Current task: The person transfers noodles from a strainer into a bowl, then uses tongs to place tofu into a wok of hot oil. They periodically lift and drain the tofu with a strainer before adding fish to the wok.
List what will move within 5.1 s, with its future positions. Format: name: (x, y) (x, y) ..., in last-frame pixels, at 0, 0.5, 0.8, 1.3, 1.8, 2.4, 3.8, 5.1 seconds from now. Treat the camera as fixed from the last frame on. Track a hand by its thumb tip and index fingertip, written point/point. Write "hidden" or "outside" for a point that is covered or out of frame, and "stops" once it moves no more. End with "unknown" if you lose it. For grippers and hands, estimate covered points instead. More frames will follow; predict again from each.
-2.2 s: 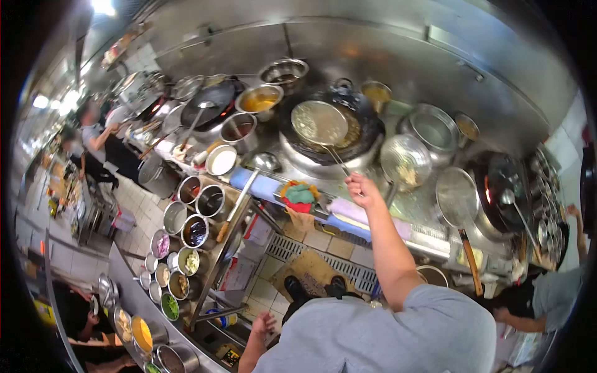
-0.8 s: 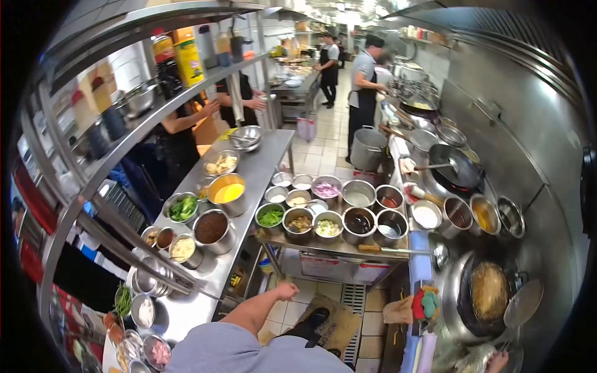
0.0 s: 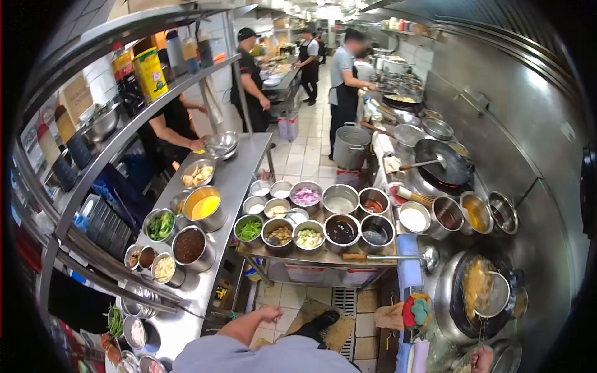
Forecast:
fine mesh skimmer with wire handle: (492, 295) (498, 284) (506, 286) (509, 291) (495, 304) (495, 291) (504, 297) outside
left hand: (281, 312)/(280, 315) (341, 283)/(339, 285) (344, 300)/(343, 300) (336, 307)/(336, 309) (310, 307)/(309, 311) (320, 298)/(321, 299) (276, 321)/(274, 319) outside
right hand: (476, 339)/(475, 339) (475, 330)/(476, 326) (472, 331)/(474, 329) (474, 345)/(477, 342) (477, 348)/(477, 348) (469, 337)/(472, 334) (482, 341)/(484, 338) outside

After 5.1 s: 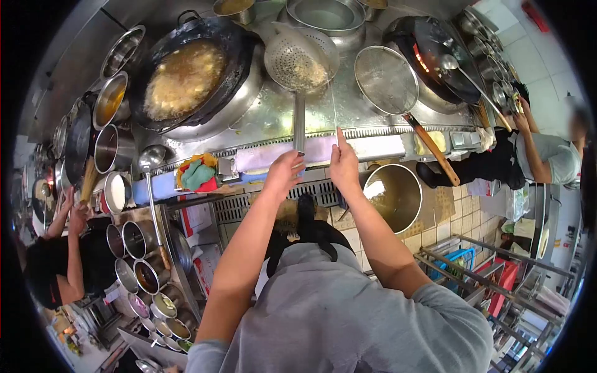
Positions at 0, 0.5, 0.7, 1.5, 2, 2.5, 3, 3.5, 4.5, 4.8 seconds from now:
fine mesh skimmer with wire handle: (306, 48) (301, 25) (303, 32) (279, 16) outside outside outside outside outside outside
perforated steel strainer ladle: (301, 61) (298, 64) (291, 73) (255, 23) outside outside outside outside outside (284, 33)
left hand: (294, 149)/(298, 151) (322, 121)/(327, 127) (301, 121)/(297, 125) (249, 99)/(248, 103) (177, 2)/(177, 5) outside/(177, 2) (197, 18)/(196, 21) (176, 13)/(171, 15) (189, 25)/(190, 25) (279, 103)/(282, 103)
right hand: (335, 146)/(341, 127) (352, 125)/(354, 108) (378, 110)/(376, 93) (454, 81)/(441, 56) outside outside outside outside outside (373, 32)/(361, 20)

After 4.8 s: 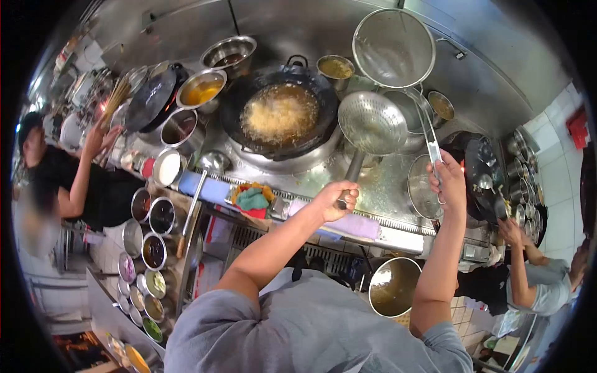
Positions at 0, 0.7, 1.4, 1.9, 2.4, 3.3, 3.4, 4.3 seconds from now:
fine mesh skimmer with wire handle: (394, 49) (309, 90) (280, 101) (302, 101) (282, 95) (329, 87) (351, 69) hidden
perforated steel strainer ladle: (372, 123) (363, 146) stops
left hand: (355, 182)/(356, 183) (302, 259)/(303, 262) (234, 317)/(239, 318) (220, 298)/(221, 295) (240, 308)/(241, 306) (238, 321)/(240, 320) (238, 332)/(239, 331) (229, 317)/(229, 313)
right hand: (437, 159)/(433, 146) (355, 136)/(351, 135) (296, 164)/(299, 155) (320, 170)/(327, 153) (326, 167)/(325, 155) (364, 148)/(363, 142) (378, 137)/(375, 133) (336, 233)/(336, 222)

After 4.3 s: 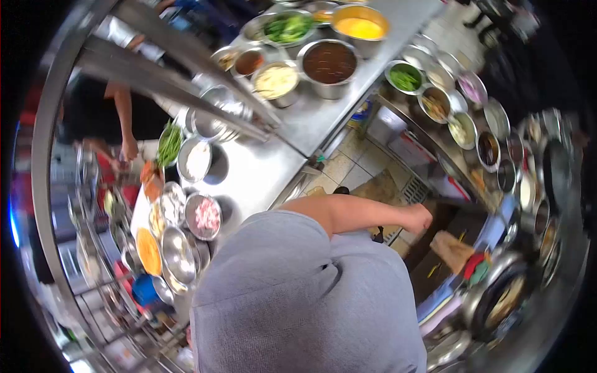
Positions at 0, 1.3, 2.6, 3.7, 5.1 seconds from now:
fine mesh skimmer with wire handle: hidden hidden hidden (444, 347) (499, 341)
left hand: (421, 225)/(423, 224) (204, 216)/(206, 216) (165, 191)/(163, 187) (365, 179)/(368, 175) (454, 205)/(453, 203)
right hand: (436, 337)/(442, 339) (383, 171)/(380, 165) (336, 153)/(330, 146) (364, 309)/(363, 306) (474, 359)/(473, 356)

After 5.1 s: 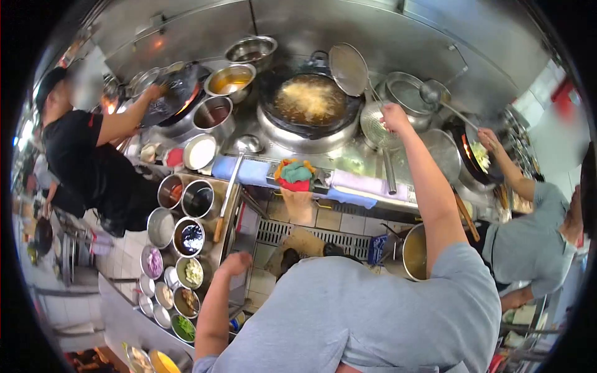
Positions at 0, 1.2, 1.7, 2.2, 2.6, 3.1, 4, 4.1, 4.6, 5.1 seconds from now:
fine mesh skimmer with wire handle: (349, 70) (316, 87) (325, 78) (331, 94) (328, 78) (325, 105) (334, 77) (325, 89) (309, 92) (325, 74)
left hand: (250, 259)/(250, 256) (254, 276)/(255, 274) (247, 266)/(248, 266) (269, 302)/(269, 300) (261, 318)/(265, 315) (277, 312)/(280, 309) (306, 314)/(307, 311) (307, 313)/(308, 310) (310, 317)/(311, 314) (292, 313)/(292, 315)
right hand: (384, 111)/(381, 113) (346, 131)/(345, 126) (360, 129)/(359, 123) (350, 133)/(350, 128) (363, 146)/(365, 137) (381, 183)/(381, 171) (379, 109)/(373, 101) (374, 114)/(368, 108) (358, 131)/(355, 122) (375, 123)/(371, 113)

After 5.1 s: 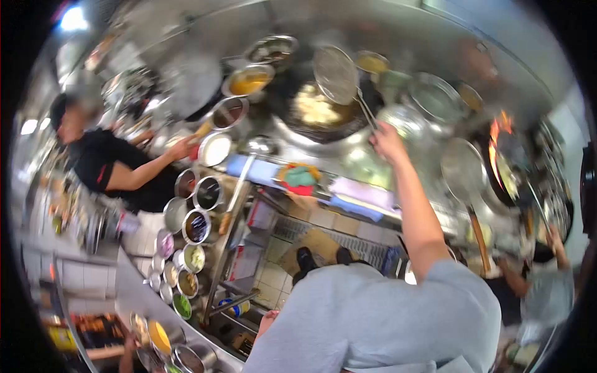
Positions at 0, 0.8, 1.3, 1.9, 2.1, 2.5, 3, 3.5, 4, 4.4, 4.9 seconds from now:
fine mesh skimmer with wire handle: (336, 76) (319, 99) (317, 88) (346, 69) (387, 45) (374, 56) (337, 85) (405, 110) (369, 81) (350, 96) (303, 103)
left hand: (279, 311)/(279, 313) (279, 294)/(279, 294) (258, 265)/(261, 265) (259, 274)/(259, 273) (260, 259)/(260, 259) (271, 278)/(273, 278) (268, 263)/(268, 262) (261, 297)/(261, 297) (273, 260)/(274, 259) (265, 289)/(266, 293) (257, 304)/(258, 306)
right hand: (377, 131)/(375, 120) (360, 137)/(358, 131) (353, 135)/(356, 124) (379, 135)/(381, 127) (407, 105)/(411, 98) (406, 117)/(409, 109) (359, 127)/(363, 118) (420, 179)/(421, 170) (408, 157)/(410, 141) (370, 137)/(366, 136) (348, 130)/(344, 131)

